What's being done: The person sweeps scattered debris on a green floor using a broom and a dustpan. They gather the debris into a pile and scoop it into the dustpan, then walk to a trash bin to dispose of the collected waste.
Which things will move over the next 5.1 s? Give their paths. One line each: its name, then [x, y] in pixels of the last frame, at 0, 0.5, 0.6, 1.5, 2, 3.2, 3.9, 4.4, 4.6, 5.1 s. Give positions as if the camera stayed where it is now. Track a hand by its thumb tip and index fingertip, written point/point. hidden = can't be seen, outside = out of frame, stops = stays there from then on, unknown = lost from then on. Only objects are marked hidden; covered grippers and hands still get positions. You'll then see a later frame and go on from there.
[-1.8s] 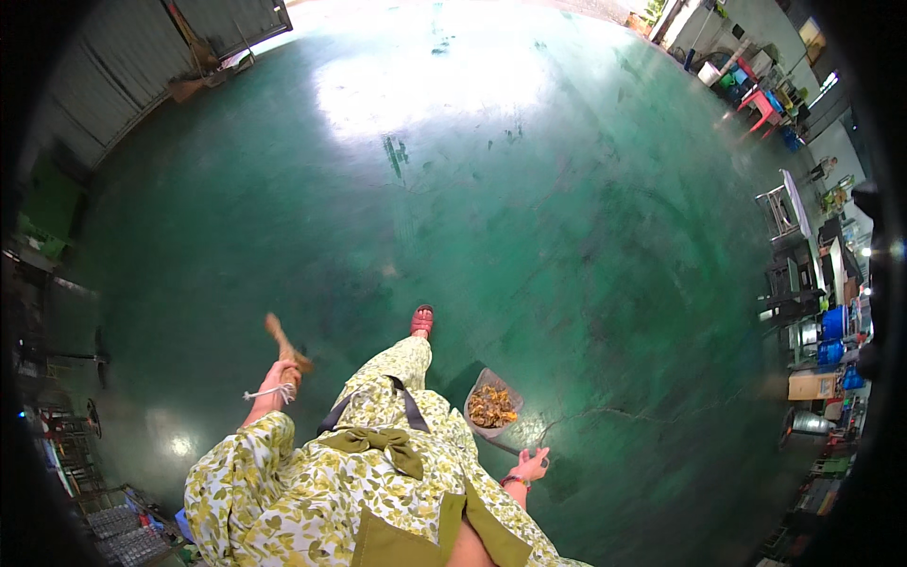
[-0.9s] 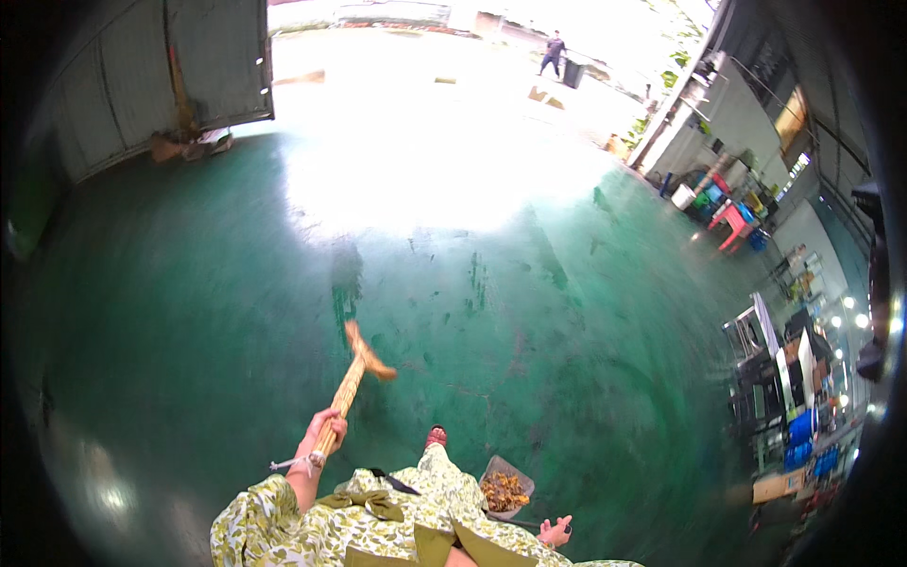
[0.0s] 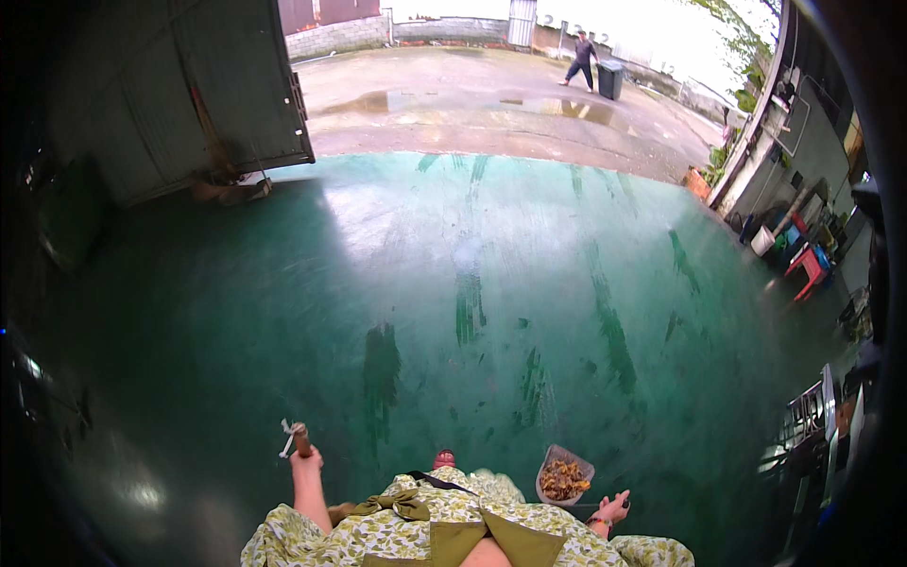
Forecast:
yellow grass broom with white string loop: [305, 451] [362, 341] [356, 321] [346, 192] [352, 186] [357, 144] [343, 138] [344, 133] [347, 139] [321, 157]
long-handled grey dustpan with dry leaves: [564, 478] [549, 399] [548, 372] [520, 228] [490, 184] [440, 116] [409, 131] [408, 148] [411, 154] hidden
left hand: [307, 450]/[307, 452] [336, 336]/[359, 347] [324, 320]/[334, 324] [325, 186]/[337, 194] [328, 172]/[343, 186] [337, 135]/[348, 144] [334, 129]/[343, 140] [346, 126]/[349, 128] [348, 133]/[350, 134] [325, 156]/[326, 156]
right hand: [627, 490]/[617, 495] [616, 404]/[606, 412] [616, 374]/[608, 383] [569, 221]/[567, 232] [534, 168]/[535, 178] [462, 109]/[461, 112] [431, 119]/[433, 124] [428, 127]/[430, 133] [432, 129]/[434, 135] [351, 132]/[349, 134]

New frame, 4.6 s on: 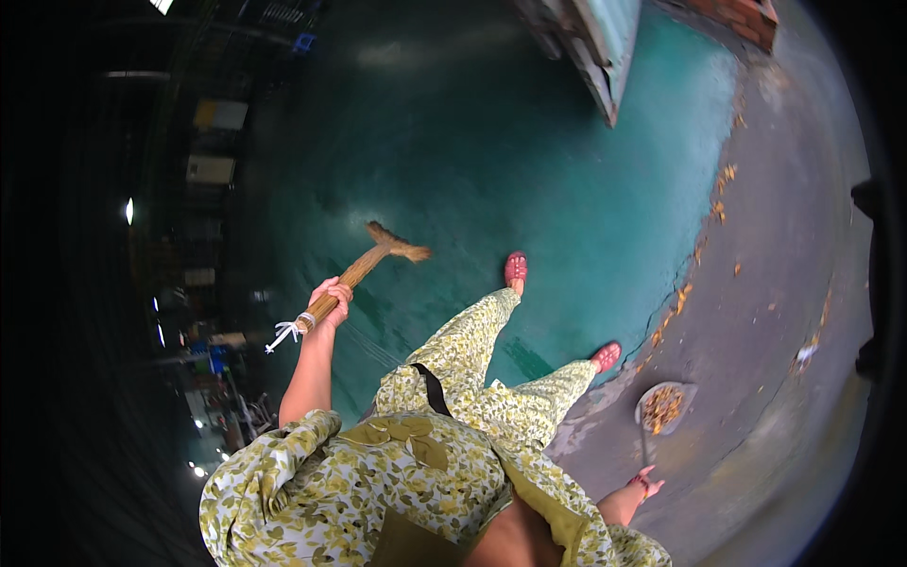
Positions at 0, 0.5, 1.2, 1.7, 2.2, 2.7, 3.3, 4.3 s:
yellow grass broom with white string loop: [361, 266] [377, 213] [418, 29] outside outside outside outside hidden
left hand: [334, 274]/[340, 278] [351, 210]/[354, 213] [362, 33]/[379, 34] outside outside outside unknown
right hand: [655, 491]/[651, 481] [645, 279]/[661, 267] [311, 20]/[320, 18] outside outside outside unknown

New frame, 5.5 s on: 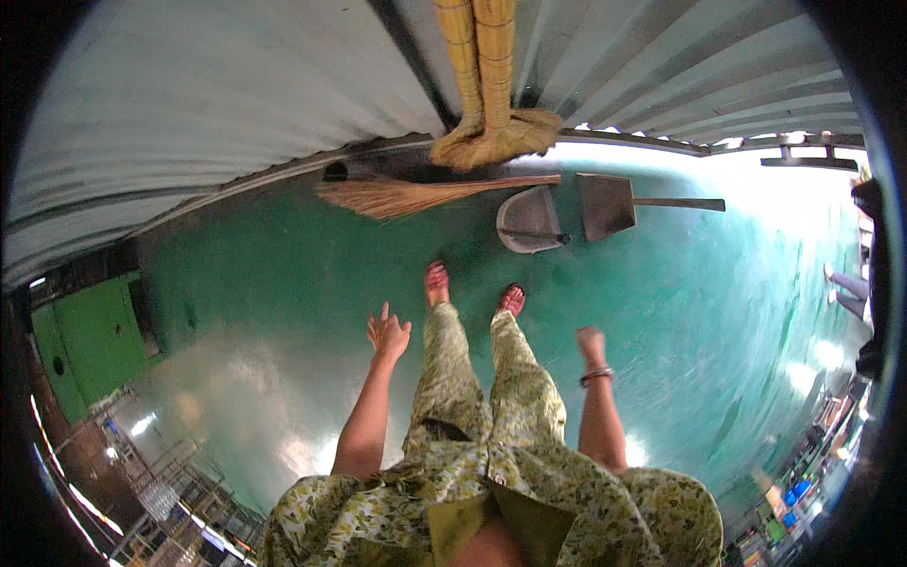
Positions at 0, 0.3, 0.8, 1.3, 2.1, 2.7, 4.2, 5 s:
brown stick broom: [425, 193] [425, 193] [425, 193] [415, 233] [475, 379] [638, 426] [766, 363] [809, 262]
left hand: [406, 323]/[398, 314] [431, 243]/[425, 240] [408, 196]/[408, 188] [355, 264]/[353, 263] [432, 319]/[429, 311] [619, 412]/[621, 409] [739, 221]/[734, 216] [789, 153]/[786, 151]
right hand: [573, 332]/[580, 329] [503, 389]/[537, 380] [489, 391]/[521, 389] [495, 380]/[513, 383] [554, 431]/[565, 427] [614, 473]/[636, 468] [739, 375]/[736, 378] [787, 290]/[787, 293]

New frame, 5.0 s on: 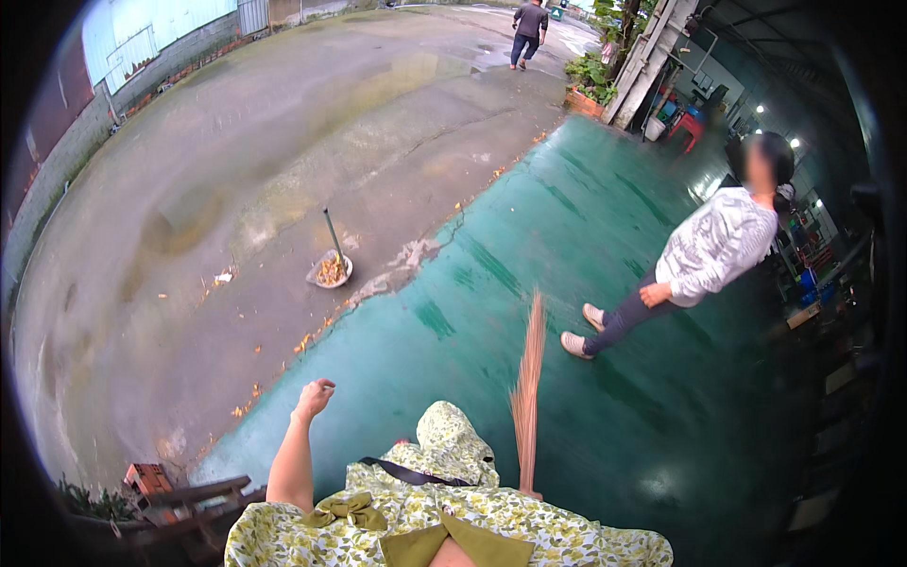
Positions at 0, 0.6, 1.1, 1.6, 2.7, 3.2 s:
long-handled grey dustpan with dry leaves: [330, 269] [330, 269] [330, 269] [329, 258] [386, 325] [393, 307]
brown stick broom: [526, 411] [507, 319] [342, 164] [227, 295] hidden [212, 270]
left hand: [330, 391]/[331, 387] [346, 446]/[351, 446] [331, 218]/[336, 227] [221, 283]/[225, 286] [220, 307]/[230, 313] [201, 256]/[205, 260]
right hand: [514, 489]/[519, 489] [541, 370]/[546, 373] [363, 221]/[372, 227] [319, 189]/[335, 191] [404, 285]/[410, 289] [419, 251]/[420, 256]

